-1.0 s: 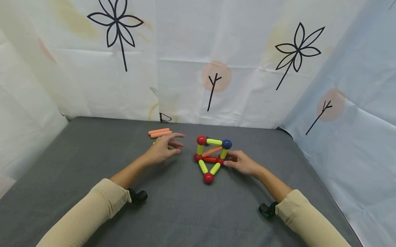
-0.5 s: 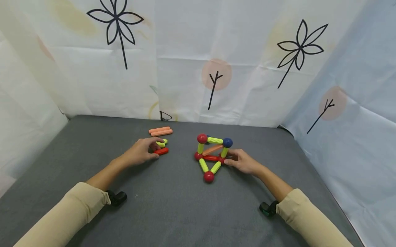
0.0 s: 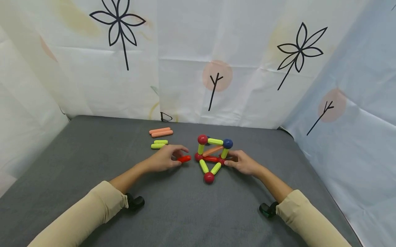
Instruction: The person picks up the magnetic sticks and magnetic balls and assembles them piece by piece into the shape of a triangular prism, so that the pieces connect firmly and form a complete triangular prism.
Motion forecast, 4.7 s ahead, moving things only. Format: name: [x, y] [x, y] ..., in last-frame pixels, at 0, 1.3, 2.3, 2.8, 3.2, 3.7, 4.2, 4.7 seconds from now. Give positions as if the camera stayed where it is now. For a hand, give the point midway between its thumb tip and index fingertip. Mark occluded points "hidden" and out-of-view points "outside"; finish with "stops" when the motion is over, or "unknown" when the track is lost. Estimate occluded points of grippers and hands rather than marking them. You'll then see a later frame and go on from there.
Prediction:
short red magnetic stick: [184, 159] [211, 171] stops
blue magnetic ball: hidden hidden hidden [204, 135] [201, 127] [214, 164] stops
left hand: [184, 158] [210, 172] [205, 138] [203, 135] [199, 125] [212, 158] [204, 152] [166, 129]

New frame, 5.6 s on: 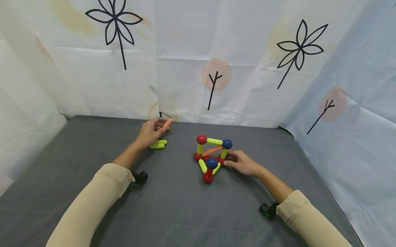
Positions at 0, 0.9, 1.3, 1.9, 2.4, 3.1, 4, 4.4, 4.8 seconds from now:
long orange magnetic stick: [165, 126] [198, 155] [204, 159] [204, 158] [205, 161] stops
short yellow-green magnetic stick: [157, 146] [157, 146] [157, 146] [157, 146] [157, 146] [157, 145] [176, 150] [196, 152] [206, 155]
left hand: [165, 126] [198, 156] [204, 159] [203, 157] [202, 160] [161, 146] [174, 146] [194, 146] [202, 148]

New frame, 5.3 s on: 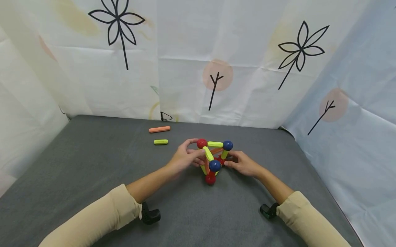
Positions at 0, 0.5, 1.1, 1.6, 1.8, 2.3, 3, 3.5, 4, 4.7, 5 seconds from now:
short red magnetic stick: [212, 174] [207, 174] [198, 163] [196, 155] stops
blue magnetic ball: [215, 165] [209, 165] [198, 154] [197, 146] stops
long orange magnetic stick: [207, 166] [202, 162] [204, 155] [206, 147] stops
long orange magnetic stick: [160, 129] [160, 129] [160, 129] [160, 129] [160, 129] [161, 129] [179, 145] [202, 162] [208, 160] stops
short yellow-green magnetic stick: [209, 154] [205, 152] [204, 145] [206, 139] stops
left hand: [201, 147] [201, 163] [198, 158] [183, 142] [165, 126] [156, 125] [181, 149] [203, 165] [208, 160] stops
right hand: [222, 160] [221, 164] [221, 170] [219, 168] stops

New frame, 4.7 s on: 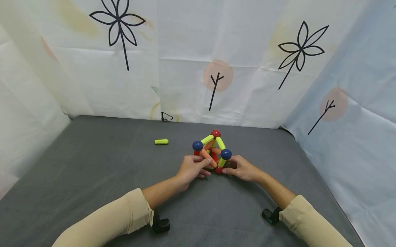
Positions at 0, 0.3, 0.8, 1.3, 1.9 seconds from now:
short yellow-green magnetic stick: [161, 141] [161, 141] [161, 141] [162, 142] [206, 141]
left hand: [210, 160] [211, 160] [183, 156] [160, 139] [203, 139]

